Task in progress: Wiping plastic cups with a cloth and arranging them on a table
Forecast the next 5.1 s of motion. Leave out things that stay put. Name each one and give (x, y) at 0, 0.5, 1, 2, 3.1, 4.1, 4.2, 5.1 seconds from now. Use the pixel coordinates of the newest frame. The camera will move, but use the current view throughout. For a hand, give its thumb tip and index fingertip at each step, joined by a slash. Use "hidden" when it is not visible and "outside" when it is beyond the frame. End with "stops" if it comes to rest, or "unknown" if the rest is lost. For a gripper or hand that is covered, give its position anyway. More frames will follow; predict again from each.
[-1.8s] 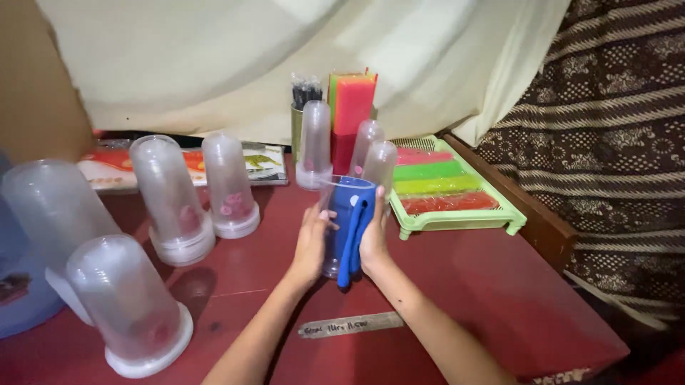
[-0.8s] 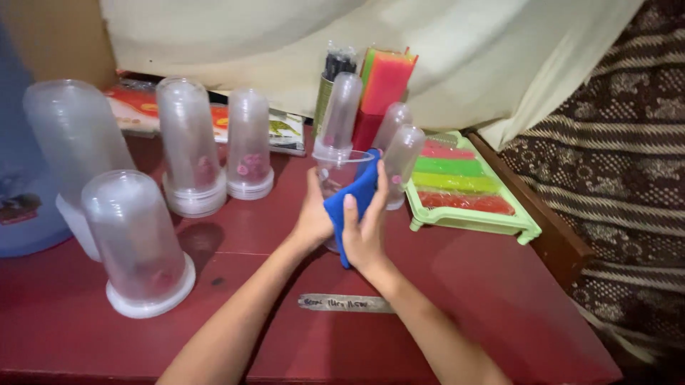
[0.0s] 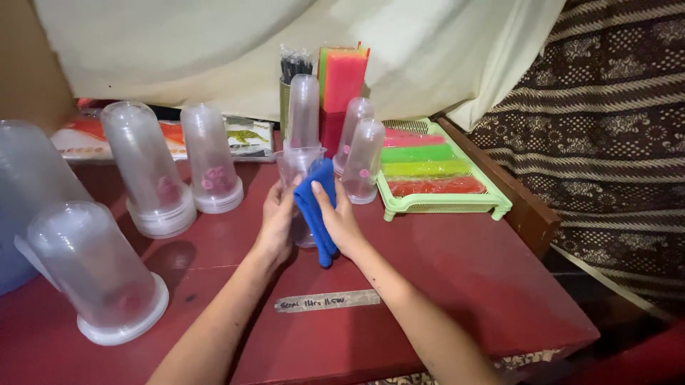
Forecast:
blue cloth with black trim: (316, 209) (313, 198) (308, 186) (292, 182) (233, 194) (201, 224) (209, 225) (295, 195)
clear plastic cup: (302, 192) (316, 198) (318, 198) (301, 192) (288, 159) (281, 167) (280, 169) (291, 185)
left hand: (301, 179)/(296, 176) (307, 175)/(299, 170) (329, 194)/(306, 177) (316, 221)/(311, 169) (317, 194)/(303, 160) (274, 191)/(291, 190) (278, 176)/(298, 179) (252, 160)/(288, 170)
right hand: (312, 183)/(321, 169) (338, 174)/(349, 159) (343, 177)/(355, 149) (342, 176)/(334, 141) (283, 252)/(272, 206) (288, 235)/(279, 202) (270, 256)/(263, 219) (339, 176)/(343, 180)

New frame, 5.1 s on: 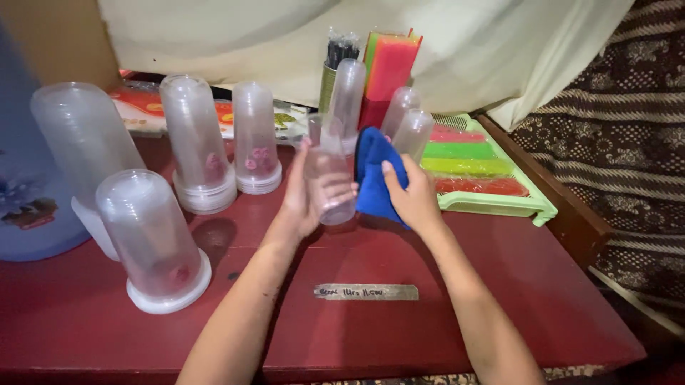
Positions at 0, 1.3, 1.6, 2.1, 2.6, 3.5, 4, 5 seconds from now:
blue cloth with black trim: (377, 179) (383, 219) stops
clear plastic cup: (333, 171) (343, 145) (344, 141) (341, 141) (376, 156) (350, 129) (372, 117) (141, 235)
left hand: (300, 142)/(328, 156) (320, 147)/(331, 149) (325, 152)/(332, 158) (346, 158)/(360, 166) (333, 158)/(360, 185) (368, 185)/(342, 132) (388, 216)/(371, 157) (388, 224)/(372, 176)
right hand: (384, 166)/(387, 170) (375, 161)/(389, 148) (373, 164)/(402, 130) (395, 155)/(352, 190) (356, 165)/(344, 218) (408, 142)/(391, 176) (411, 137)/(425, 135) (115, 228)/(96, 186)

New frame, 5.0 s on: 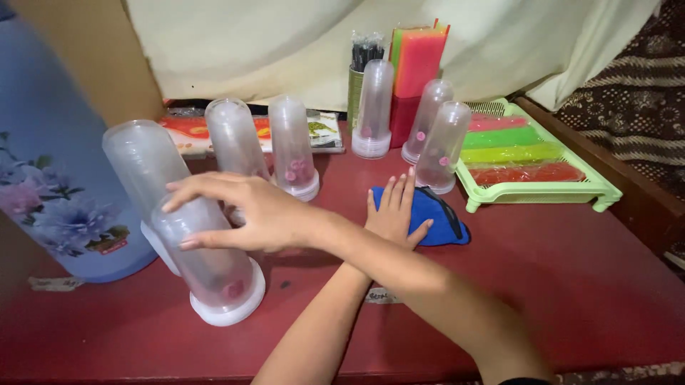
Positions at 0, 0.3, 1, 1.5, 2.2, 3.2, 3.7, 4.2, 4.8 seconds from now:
clear plastic cup: hidden hidden hidden hidden hidden (422, 185) (420, 221) (413, 176) (411, 134)
short stack of clear plastic cups: (443, 148) (443, 148) (443, 148) (459, 147) (467, 163) (386, 146) (385, 154) (406, 163) (406, 163)
left hand: (431, 222)/(410, 175) (430, 222)/(412, 171) (426, 211)/(408, 168) (427, 197)/(371, 145) (410, 184)/(396, 171) (391, 182)/(339, 160) (380, 186)/(335, 172) (384, 207)/(346, 180) (405, 181)/(357, 129)
right hand: (188, 248)/(170, 212) (197, 247)/(183, 209) (424, 140)/(488, 108) (488, 94)/(477, 133) (463, 122)/(499, 135) (444, 150)/(415, 160) (427, 184)/(393, 191) (449, 144)/(413, 148) (464, 137)/(440, 148)

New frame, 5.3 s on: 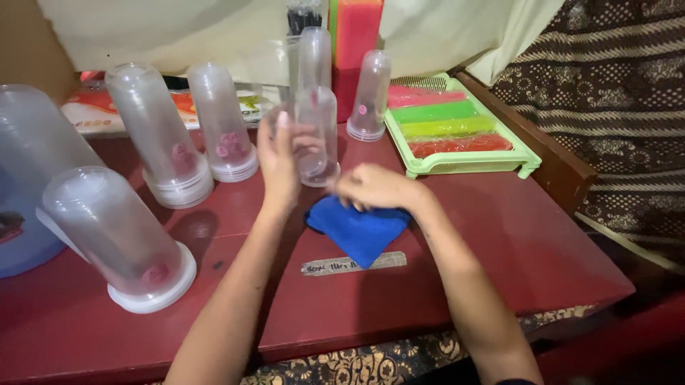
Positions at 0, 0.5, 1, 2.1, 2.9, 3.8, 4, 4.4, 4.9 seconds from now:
blue cloth with black trim: (360, 227) (355, 203) (352, 129) (360, 135) (326, 150) (344, 141) (341, 140) (355, 140) (393, 136)
clear plastic cup: (291, 112) (303, 130) (330, 134) (339, 132) (308, 144) (329, 139) (327, 138) (343, 144) (348, 146)
left hand: (280, 117)/(278, 105) (301, 134)/(301, 142) (330, 142)/(312, 127) (337, 135)/(321, 124) (289, 119)/(313, 118) (327, 132)/(321, 124) (330, 138)/(316, 123) (346, 144)/(324, 126) (343, 140)/(328, 123)
right hand: (333, 190)/(343, 209) (346, 193)/(335, 182) (395, 125)/(372, 125) (366, 144)/(384, 106) (332, 165)/(340, 118) (345, 150)/(358, 106) (343, 152)/(354, 107) (371, 134)/(390, 102) (407, 128)/(426, 115)

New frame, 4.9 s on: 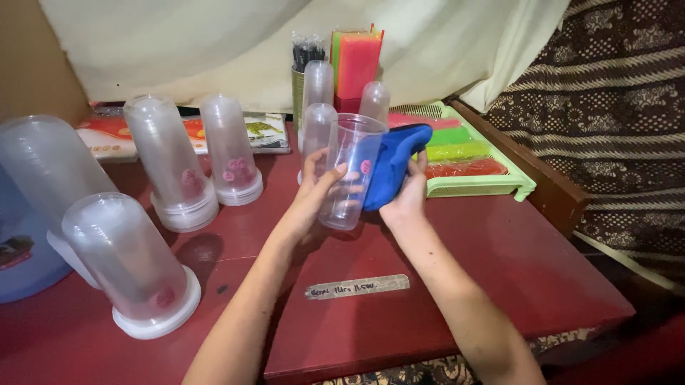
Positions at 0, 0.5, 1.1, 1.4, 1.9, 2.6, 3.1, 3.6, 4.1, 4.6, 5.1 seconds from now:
blue cloth with black trim: (394, 163) (388, 154) (376, 166) (375, 164) (374, 163) (391, 155) (404, 150) (317, 193) stops
clear plastic cup: (350, 171) (360, 170) (356, 175) (356, 174) (353, 174) (349, 188) (327, 162) (307, 119) (322, 118) (305, 118) (308, 120)
left hand: (346, 166)/(330, 150) (366, 200)/(351, 151) (349, 208)/(352, 159) (352, 207)/(351, 159) (359, 204)/(343, 157) (360, 187)/(338, 163) (337, 149)/(323, 145) (271, 148)/(302, 152) (267, 156)/(303, 158) (232, 216)/(272, 209) (233, 225)/(275, 216)
right hand: (406, 154)/(423, 141) (412, 137)/(389, 121) (384, 144)/(364, 137) (373, 153)/(366, 141) (378, 152)/(364, 145) (421, 141)/(387, 157) (455, 149)/(436, 133) (296, 276)/(271, 216) (302, 234)/(324, 168) (310, 227)/(320, 159) (308, 225)/(322, 159)

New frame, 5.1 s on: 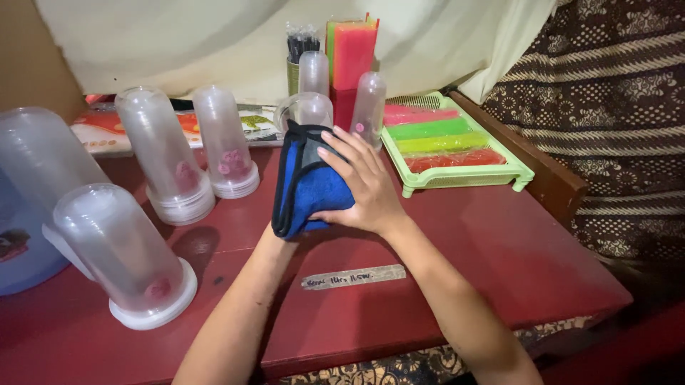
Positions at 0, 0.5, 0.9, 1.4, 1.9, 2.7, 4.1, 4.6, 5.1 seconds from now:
blue cloth with black trim: (312, 182) (313, 181) (314, 181) (320, 177) (371, 144) (348, 226) stops
clear plastic cup: (303, 114) (312, 113) (311, 113) (305, 112) (319, 143) (269, 129) (340, 144) (337, 143) (333, 136)
left hand: (228, 221)/(271, 212) (231, 221)/(275, 211) (282, 140)/(329, 140) (289, 130)/(338, 129) (287, 136)/(349, 160) (239, 124)/(227, 117) (311, 146)/(320, 152) (289, 139)/(319, 165) (305, 138)/(313, 123)
right hand: (303, 220)/(315, 152) (309, 216)/(318, 158) (317, 218)/(318, 160) (330, 213)/(324, 153) (398, 144)/(381, 142) (353, 163)/(358, 180) (368, 144)/(343, 186) (360, 144)/(347, 183) (354, 144)/(344, 170)

